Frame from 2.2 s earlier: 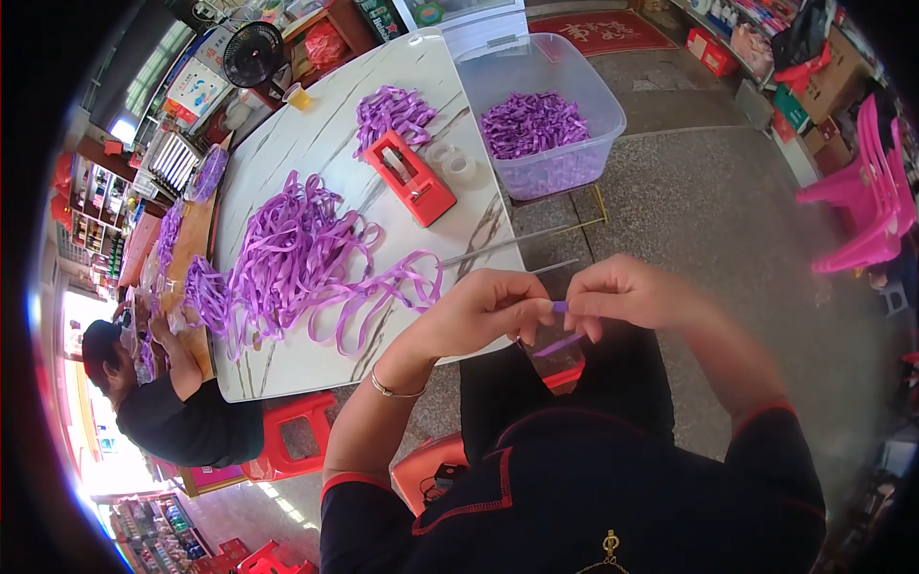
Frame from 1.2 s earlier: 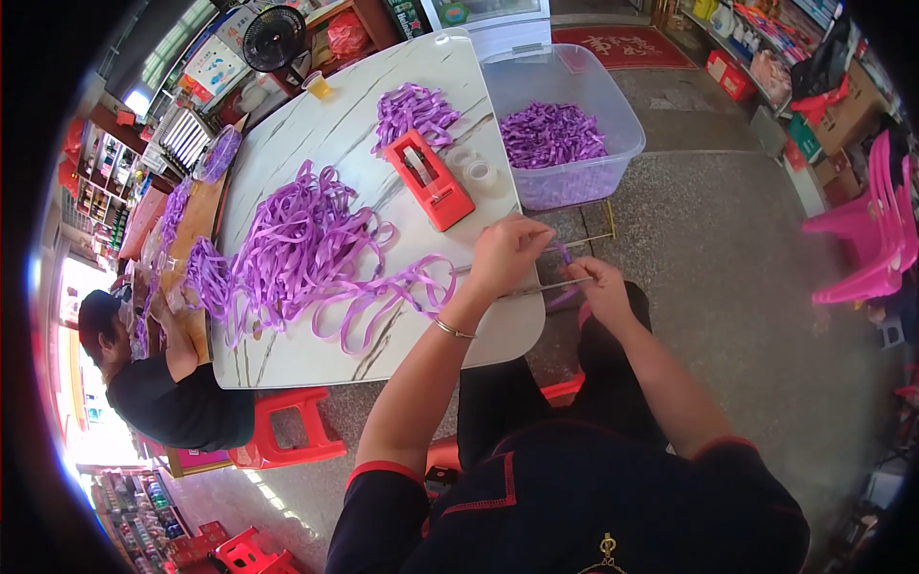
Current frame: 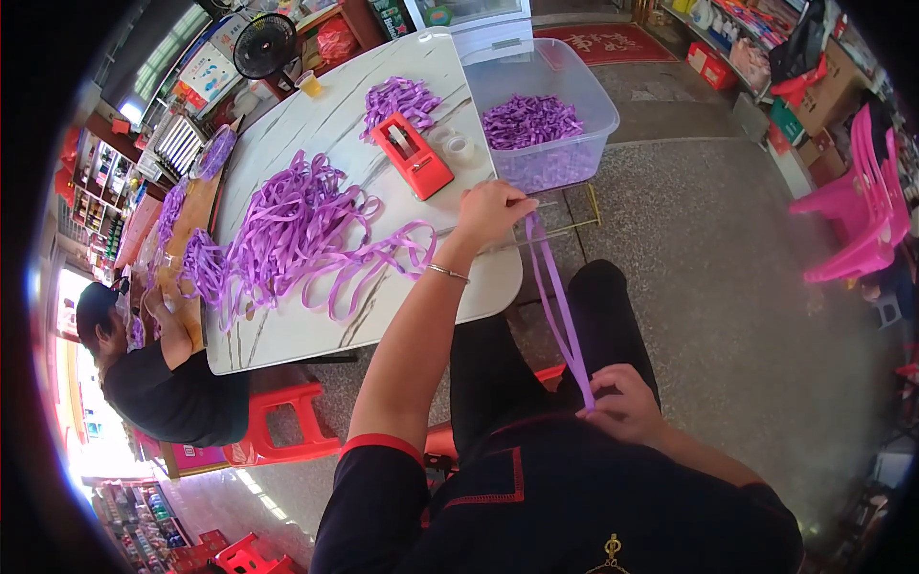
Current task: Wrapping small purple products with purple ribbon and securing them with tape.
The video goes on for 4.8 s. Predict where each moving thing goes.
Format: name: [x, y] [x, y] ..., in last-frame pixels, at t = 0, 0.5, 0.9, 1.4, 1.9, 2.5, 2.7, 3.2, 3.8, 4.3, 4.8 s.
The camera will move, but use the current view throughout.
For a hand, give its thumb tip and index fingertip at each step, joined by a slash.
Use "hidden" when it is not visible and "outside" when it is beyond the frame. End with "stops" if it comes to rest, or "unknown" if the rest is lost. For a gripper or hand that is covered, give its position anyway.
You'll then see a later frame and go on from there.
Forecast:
purple ribbon loop: [560, 309] [564, 315] [565, 313] [564, 313] [579, 313] [523, 151] [519, 172] [548, 250] [555, 271] [533, 207] [540, 237]
left hand: [533, 207]/[521, 206] [532, 205]/[522, 205] [531, 206]/[519, 203] [531, 204]/[523, 204] [531, 207]/[520, 203] [527, 217]/[522, 215] [525, 213]/[519, 213] [535, 212]/[529, 210] [530, 213]/[524, 214] [513, 196]/[509, 201] [526, 207]/[523, 204]
right hand: [586, 415]/[587, 409] [585, 428]/[588, 423] [585, 428]/[585, 423] [585, 428]/[582, 423] [613, 418]/[604, 407] [502, 66]/[488, 76] [498, 100]/[488, 110] [540, 236]/[532, 242] [581, 327]/[567, 325] [529, 159]/[516, 169] [531, 209]/[526, 220]

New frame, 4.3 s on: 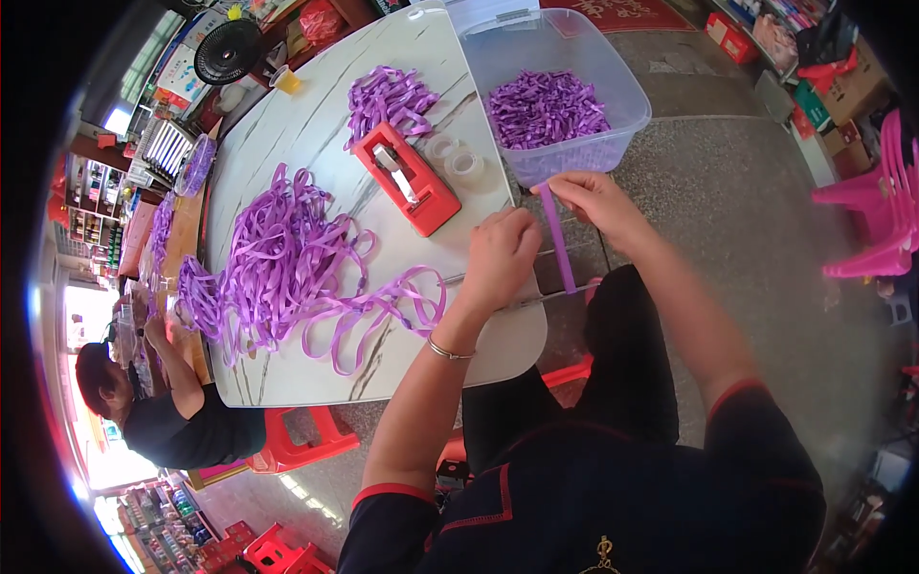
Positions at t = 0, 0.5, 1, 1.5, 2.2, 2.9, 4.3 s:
purple ribbon loop: [559, 241] [565, 268] [565, 271] [563, 267] [563, 267] [563, 280] hidden
left hand: [534, 227]/[528, 231] [550, 240]/[545, 235] [560, 251]/[548, 245] [551, 241]/[548, 234] [551, 311]/[572, 302] [550, 329]/[575, 301] [556, 335]/[582, 297]
right hand: [554, 183]/[537, 193] [552, 230]/[547, 241] [569, 292]/[567, 292] [570, 293]/[564, 292] [573, 294]/[571, 304] [530, 206]/[521, 209] [459, 206]/[466, 198]

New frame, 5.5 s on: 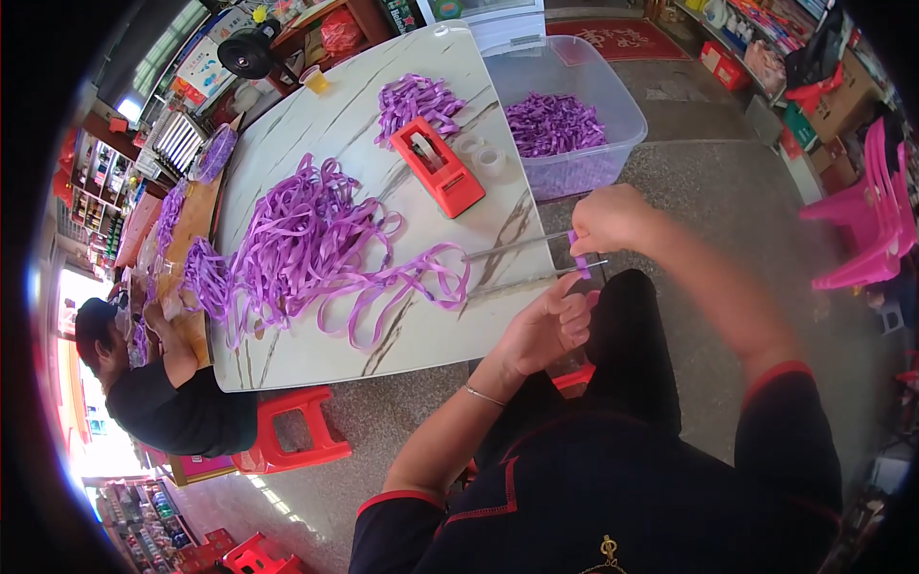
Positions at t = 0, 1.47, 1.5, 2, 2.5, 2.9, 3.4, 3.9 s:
right hand: [581, 251]/[596, 238] [573, 254]/[567, 258] [574, 252]/[567, 256] [601, 225]/[579, 252] [592, 245]/[581, 256] [572, 259]/[562, 267] [561, 258]/[552, 269] [592, 237]/[592, 253]

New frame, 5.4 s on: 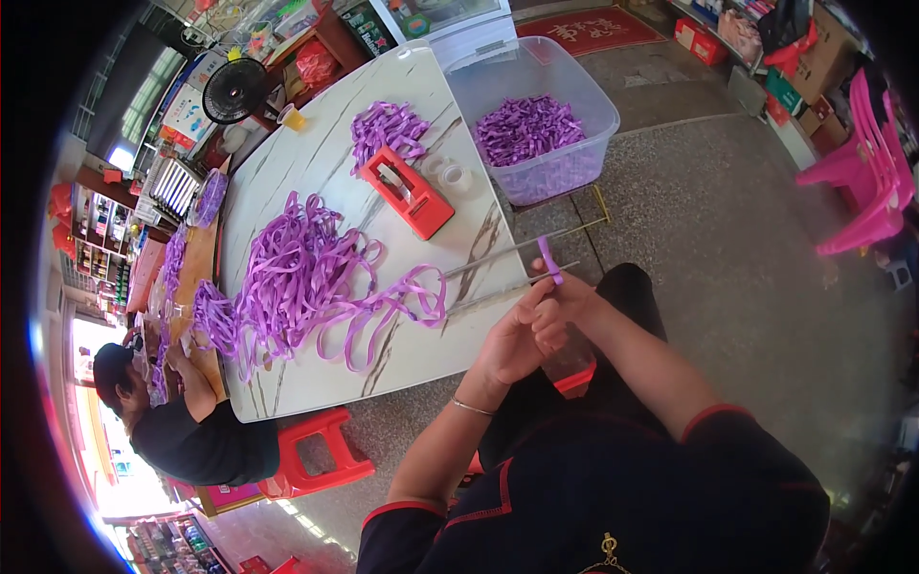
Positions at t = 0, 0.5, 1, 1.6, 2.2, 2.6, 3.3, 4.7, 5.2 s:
purple ribbon loop: [550, 261] [552, 261] [550, 261] [610, 279] [566, 283] [557, 291] [545, 292] hidden hidden
left hand: [534, 312]/[558, 278] [535, 313]/[558, 278] [536, 294]/[564, 278] [578, 296]/[580, 249] [535, 302]/[537, 280] [530, 308]/[533, 288] [520, 308]/[520, 289] [178, 519]/[105, 435] [240, 548]/[208, 495]
right hand: [538, 265]/[532, 269] [541, 245]/[526, 252] [548, 238]/[534, 252] [603, 269]/[576, 253] [572, 299]/[561, 267] [561, 306]/[552, 272] [550, 308]/[551, 275] unknown

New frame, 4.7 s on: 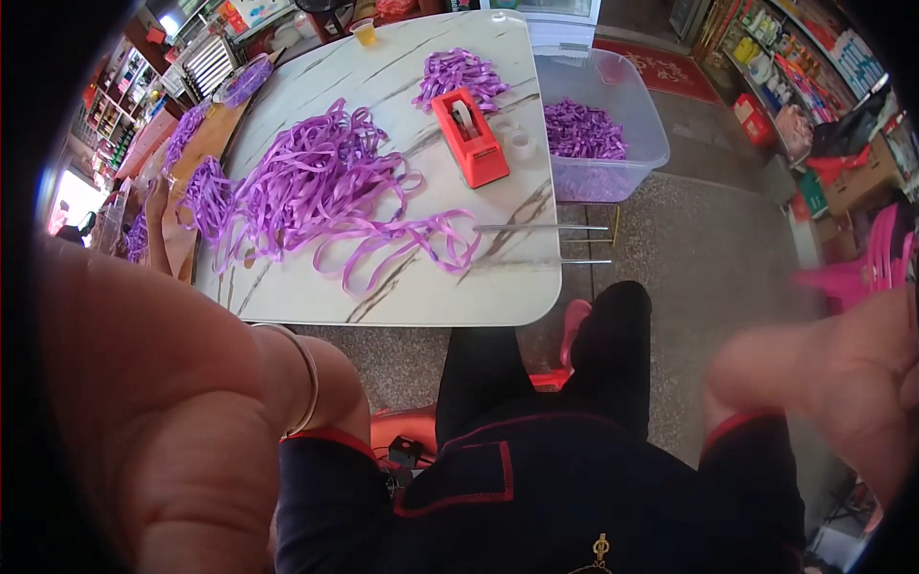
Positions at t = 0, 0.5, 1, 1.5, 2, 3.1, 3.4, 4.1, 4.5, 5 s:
purple ribbon loop: hidden [366, 313] [412, 241] [397, 166] [534, 190] [683, 300] [637, 310] [628, 308] [634, 288] [638, 249]
purple ribbon loop: hidden hidden hidden [398, 267] [398, 267] [367, 201] hidden hidden hidden hidden

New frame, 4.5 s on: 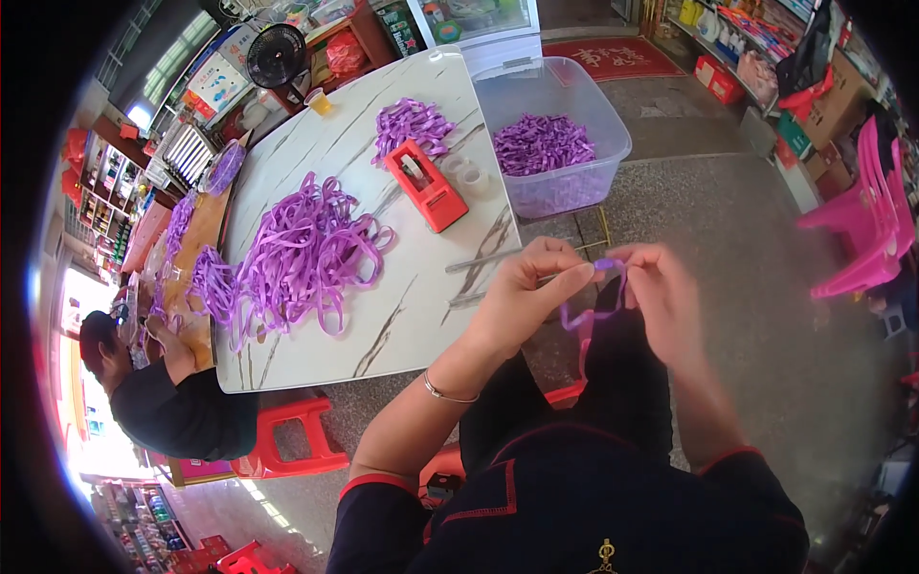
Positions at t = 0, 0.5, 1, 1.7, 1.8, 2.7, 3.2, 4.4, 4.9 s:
purple ribbon loop: [595, 291] [586, 253] [545, 300] [583, 294] [585, 295] [551, 324] [602, 286] [560, 307] [578, 348]
left hand: [584, 274]/[595, 280] [575, 242]/[589, 250] [465, 248]/[480, 266] [472, 327]/[477, 330] [475, 319]/[477, 313] [540, 324]/[540, 342] [518, 250]/[518, 238] [545, 243]/[538, 238] [544, 237]/[535, 236]
right hand: [637, 272]/[631, 263] [567, 306]/[558, 301] [608, 362]/[607, 356] [666, 276]/[668, 256] [664, 292]/[672, 271] [569, 327]/[569, 322] [603, 258]/[597, 261] [579, 354]/[571, 356] [599, 452]/[597, 445]

